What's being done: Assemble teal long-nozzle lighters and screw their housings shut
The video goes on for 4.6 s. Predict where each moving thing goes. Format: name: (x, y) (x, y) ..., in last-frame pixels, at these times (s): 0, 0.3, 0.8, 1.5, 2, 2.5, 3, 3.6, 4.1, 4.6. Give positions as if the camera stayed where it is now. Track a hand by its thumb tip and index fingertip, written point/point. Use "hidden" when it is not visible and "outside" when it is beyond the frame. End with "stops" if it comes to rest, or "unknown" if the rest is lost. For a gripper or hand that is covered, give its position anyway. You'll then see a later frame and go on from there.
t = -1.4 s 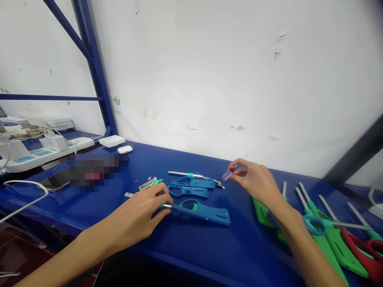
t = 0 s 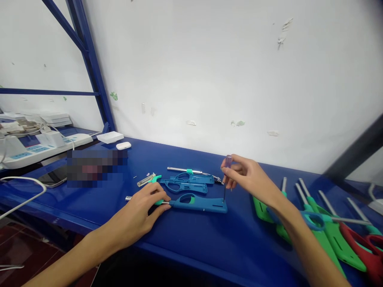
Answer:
right hand: (220, 169)/(223, 171) (220, 168)/(224, 170) (220, 166)/(223, 169) (221, 170)/(222, 173) (222, 171)/(216, 164) (226, 163)/(222, 166) (225, 165)/(225, 165) (225, 168)/(222, 165) (225, 165)/(220, 163) (222, 166)/(226, 167)

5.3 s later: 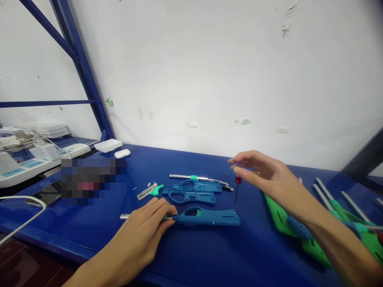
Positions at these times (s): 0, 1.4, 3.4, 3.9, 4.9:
purple and red screwdriver: (238, 183) (243, 198) (201, 206) stops
teal lighter housing half: (208, 217) (206, 218) (203, 223) (197, 220) (210, 227)
metal nozzle with green collar and wires: (147, 217) (147, 218) (149, 222) (147, 222) (150, 226)
green plastic trigger: (199, 213) (198, 214) (194, 218) (195, 217) (199, 223)
left hand: (170, 217)/(177, 219) (172, 221)/(177, 220) (170, 227)/(177, 224) (170, 226)/(177, 222) (173, 231)/(179, 227)
right hand: (234, 169)/(232, 164) (235, 176)/(234, 169) (210, 195)/(216, 198) (132, 188)/(137, 180) (226, 169)/(227, 172)

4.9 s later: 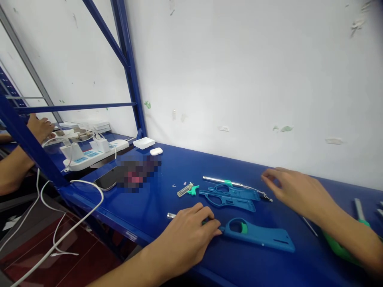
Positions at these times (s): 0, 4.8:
teal lighter housing half: (257, 234) (251, 218)
right hand: (265, 177)/(264, 180) (287, 212)/(279, 217)

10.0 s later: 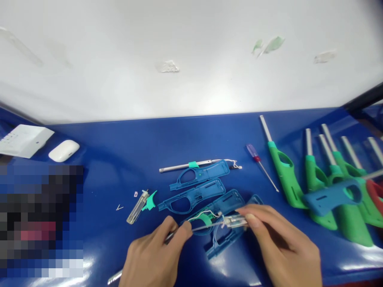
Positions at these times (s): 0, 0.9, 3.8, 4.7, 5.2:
metal nozzle with green collar and wires: (153, 249) (152, 250) (143, 262) (111, 262) (121, 256)
clear plastic fuel tank: (239, 221) (269, 215) (254, 186) stops
green plastic trigger: (205, 218) (205, 218) (176, 243) (131, 217) (131, 217)
right hand: (247, 213)/(238, 218) (281, 208)/(274, 205) (196, 238)/(191, 234) (177, 235)/(175, 239) (190, 233)/(185, 237)

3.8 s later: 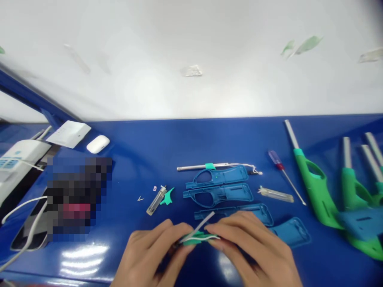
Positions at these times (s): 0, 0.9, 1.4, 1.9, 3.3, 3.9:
metal nozzle with green collar and wires: (165, 249) (136, 244) (145, 240) (151, 236) (212, 167) (224, 154)
green plastic trigger: (195, 238) (152, 208) stops
right hand: (215, 236)/(209, 232) (194, 231)/(192, 235) (207, 232)/(202, 234) (210, 232)/(207, 223) (318, 220)/(315, 217) (301, 209)/(287, 193)

